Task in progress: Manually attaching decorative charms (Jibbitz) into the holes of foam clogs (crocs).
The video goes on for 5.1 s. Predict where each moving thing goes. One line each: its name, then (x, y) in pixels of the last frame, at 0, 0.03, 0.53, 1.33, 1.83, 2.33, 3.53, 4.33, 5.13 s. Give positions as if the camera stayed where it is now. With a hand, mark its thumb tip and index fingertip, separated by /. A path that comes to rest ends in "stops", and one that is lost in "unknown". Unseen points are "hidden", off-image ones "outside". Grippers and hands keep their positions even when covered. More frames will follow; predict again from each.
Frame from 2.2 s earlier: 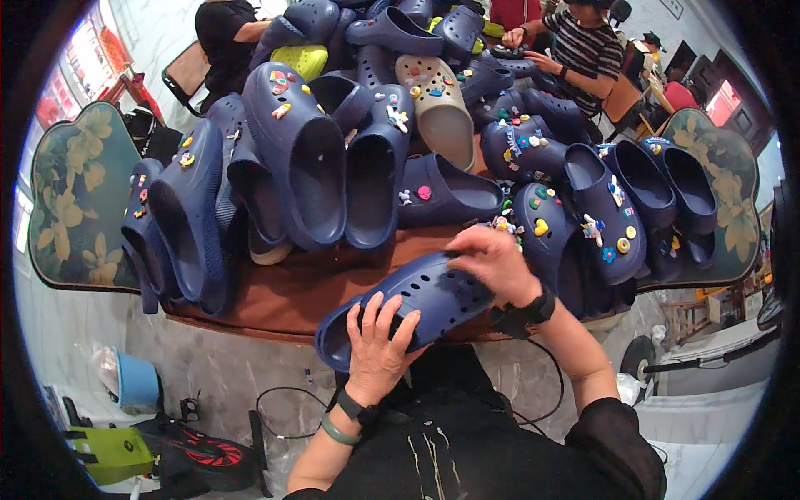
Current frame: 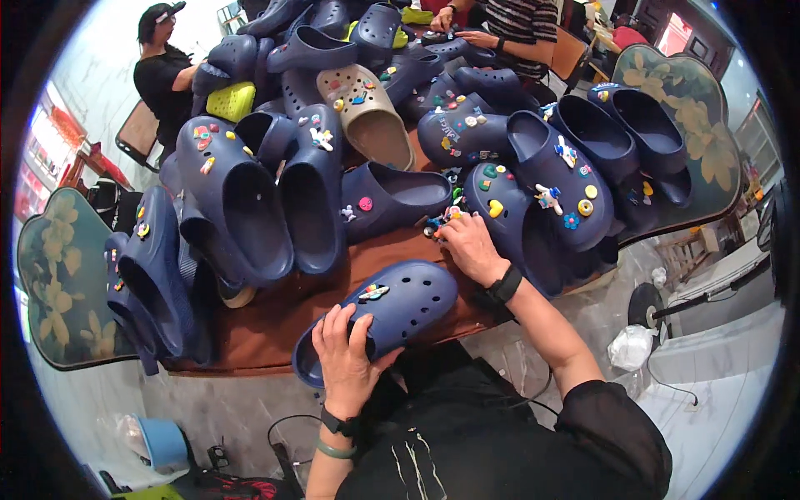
small orange charm: hidden hidden hidden hidden hidden (444, 247) (409, 303) (405, 307) (404, 308)
left hand: (394, 352)/(368, 317) (394, 351)/(368, 317) (395, 351)/(369, 314) (395, 350)/(369, 312) (394, 350)/(368, 311) (395, 348)/(367, 307) (397, 338)/(364, 298) stops
right hand: (441, 248)/(439, 238) (442, 246)/(440, 238) (407, 278)/(409, 273) (403, 283)/(404, 273) (448, 236)/(443, 230) (451, 252)/(447, 248) (414, 310)/(421, 291) (425, 316)/(405, 307) (455, 263)/(452, 253)

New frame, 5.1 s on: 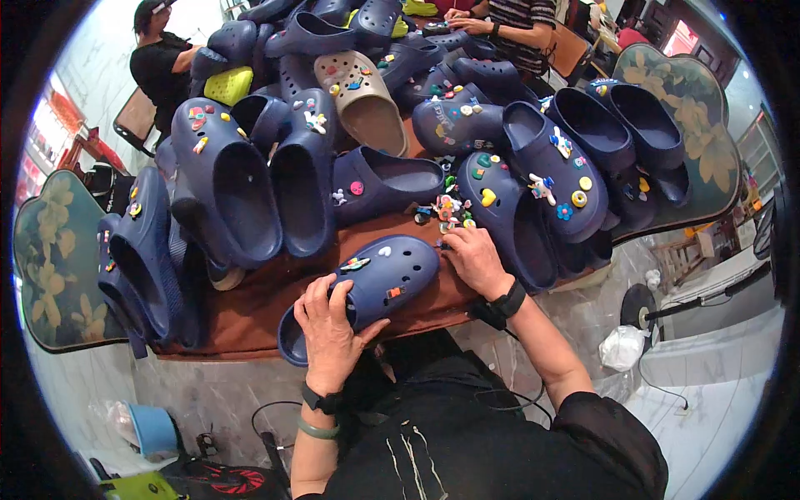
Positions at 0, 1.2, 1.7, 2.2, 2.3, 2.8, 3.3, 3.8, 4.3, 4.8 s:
pink and blue character charm: (440, 244) (405, 278) stops
pink and white mushroom charm: hidden hidden hidden hidden hidden (453, 220) (409, 249) stops
right hand: (447, 251)/(445, 240) (417, 302)/(406, 283) (440, 269)/(439, 260) (457, 233)/(457, 222) (457, 233)/(457, 222) (456, 226)/(454, 220) (418, 261)/(413, 251) (432, 270)/(420, 258) (429, 264)/(422, 263) (465, 219)/(464, 216)

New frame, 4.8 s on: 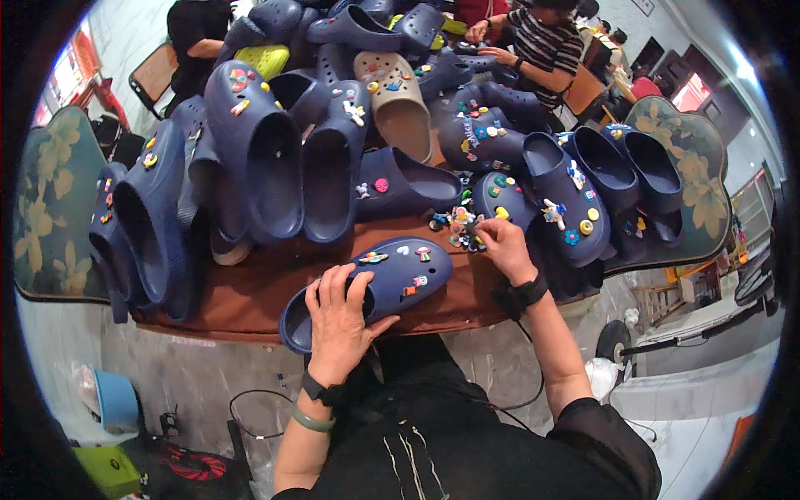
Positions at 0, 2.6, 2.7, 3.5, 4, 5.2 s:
small purple charm: hidden (447, 255) (445, 253) (445, 271) (420, 266) (436, 268)
right hand: (474, 233)/(473, 229) (450, 261)/(447, 247) (445, 263)/(442, 247) (446, 281)/(447, 267) (437, 287)/(425, 268) (440, 296)/(432, 273)

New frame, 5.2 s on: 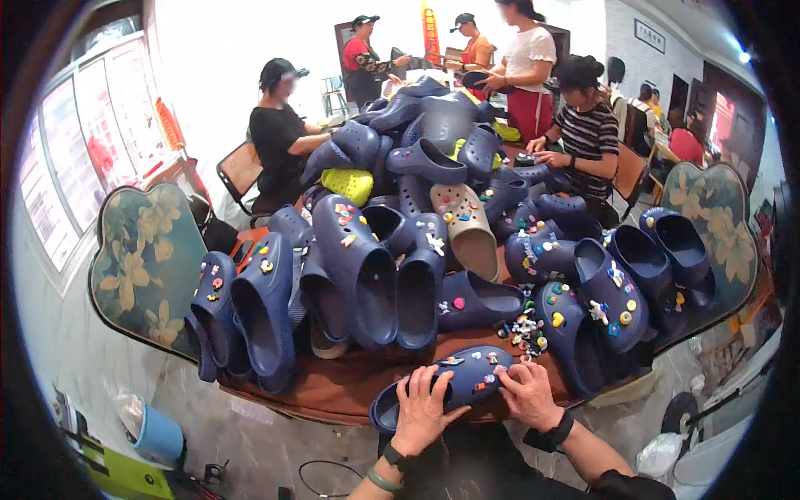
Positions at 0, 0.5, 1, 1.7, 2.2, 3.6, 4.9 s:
navy foam clog: (445, 385) (443, 383) (321, 313) (217, 277) stops
navy foam clog: hidden hidden hidden hidden hidden (503, 145) (445, 401)
small orange charm: (479, 386) (477, 382) (313, 287) hidden hidden hidden hidden
pink and blue character charm: (489, 379) (488, 376) (322, 264) hidden hidden hidden hidden
left hand: (466, 409)/(450, 374) (381, 409)/(382, 389) (286, 410)/(281, 378) (202, 325)/(205, 324) (254, 357)/(220, 338) (410, 415)/(408, 411) (415, 447)/(400, 417)
right hand: (504, 393)/(497, 374) (505, 406)/(516, 376) (510, 401)/(516, 379) (503, 404)/(503, 393) (508, 368)/(510, 356) (518, 153)/(535, 148) (497, 333)/(498, 329)

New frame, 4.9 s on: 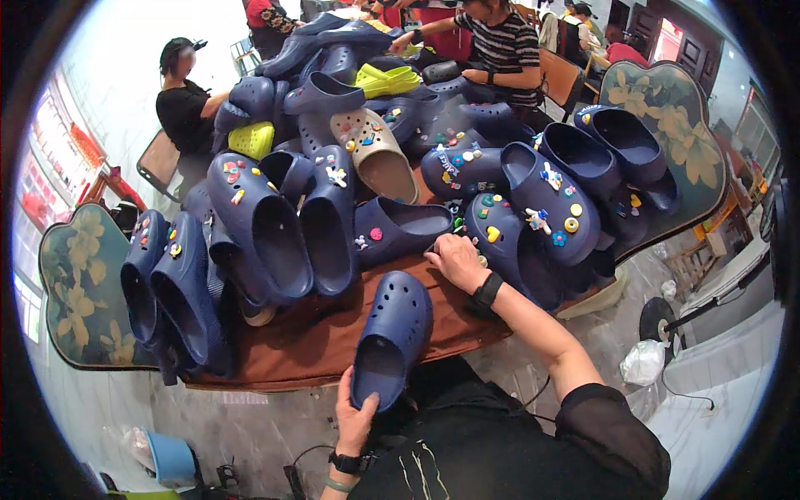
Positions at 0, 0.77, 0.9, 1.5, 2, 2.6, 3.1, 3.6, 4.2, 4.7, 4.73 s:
tan heart charm: hidden hidden hidden (411, 294) (402, 305) (391, 319) (385, 308) (377, 317) stops
white oval charm: hidden hidden hidden hidden hidden hidden hidden (425, 334) (413, 340) stops
left hand: (372, 397)/(350, 367) (403, 387)/(386, 325) (402, 390)/(399, 334) (411, 383)/(402, 339) (414, 382)/(405, 341) (414, 378)/(400, 336) (414, 367)/(392, 328) (419, 373)/(386, 333) stops
right hand: (434, 256)/(434, 251) (432, 252)/(436, 246) (436, 248)/(437, 244) (416, 293)/(411, 286) (408, 331)/(389, 322) (405, 324)/(392, 316) (447, 274)/(443, 265) (426, 337)/(424, 329) (426, 353)/(413, 336) stops

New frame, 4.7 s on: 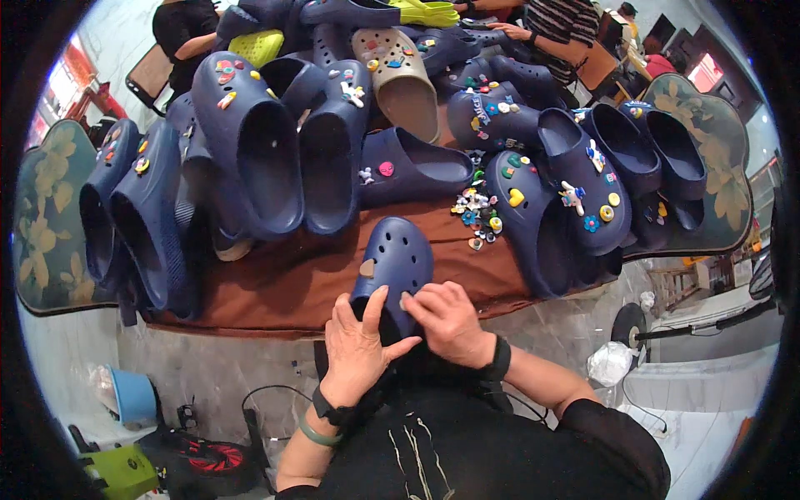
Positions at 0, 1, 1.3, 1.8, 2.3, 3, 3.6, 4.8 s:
white oval charm: (404, 301) (403, 288) (401, 282) (402, 285) (403, 284) (404, 285) (400, 287) (409, 305)
white heart charm: hidden hidden hidden hidden (488, 243) (411, 265) (402, 266) (418, 285)
left hand: (409, 341)/(380, 286) (409, 333)/(373, 276) (405, 330)/(371, 273) (405, 330)/(369, 272) (404, 329)/(370, 272) (405, 331)/(371, 274) (404, 333)/(372, 274) (399, 347)/(374, 285)
right hand: (423, 322)/(403, 297) (404, 294)/(405, 278) (403, 290)/(404, 278) (484, 241)/(488, 229) (485, 247)/(490, 237) (413, 263)/(413, 265) (400, 270)/(413, 261) (424, 262)/(427, 249)

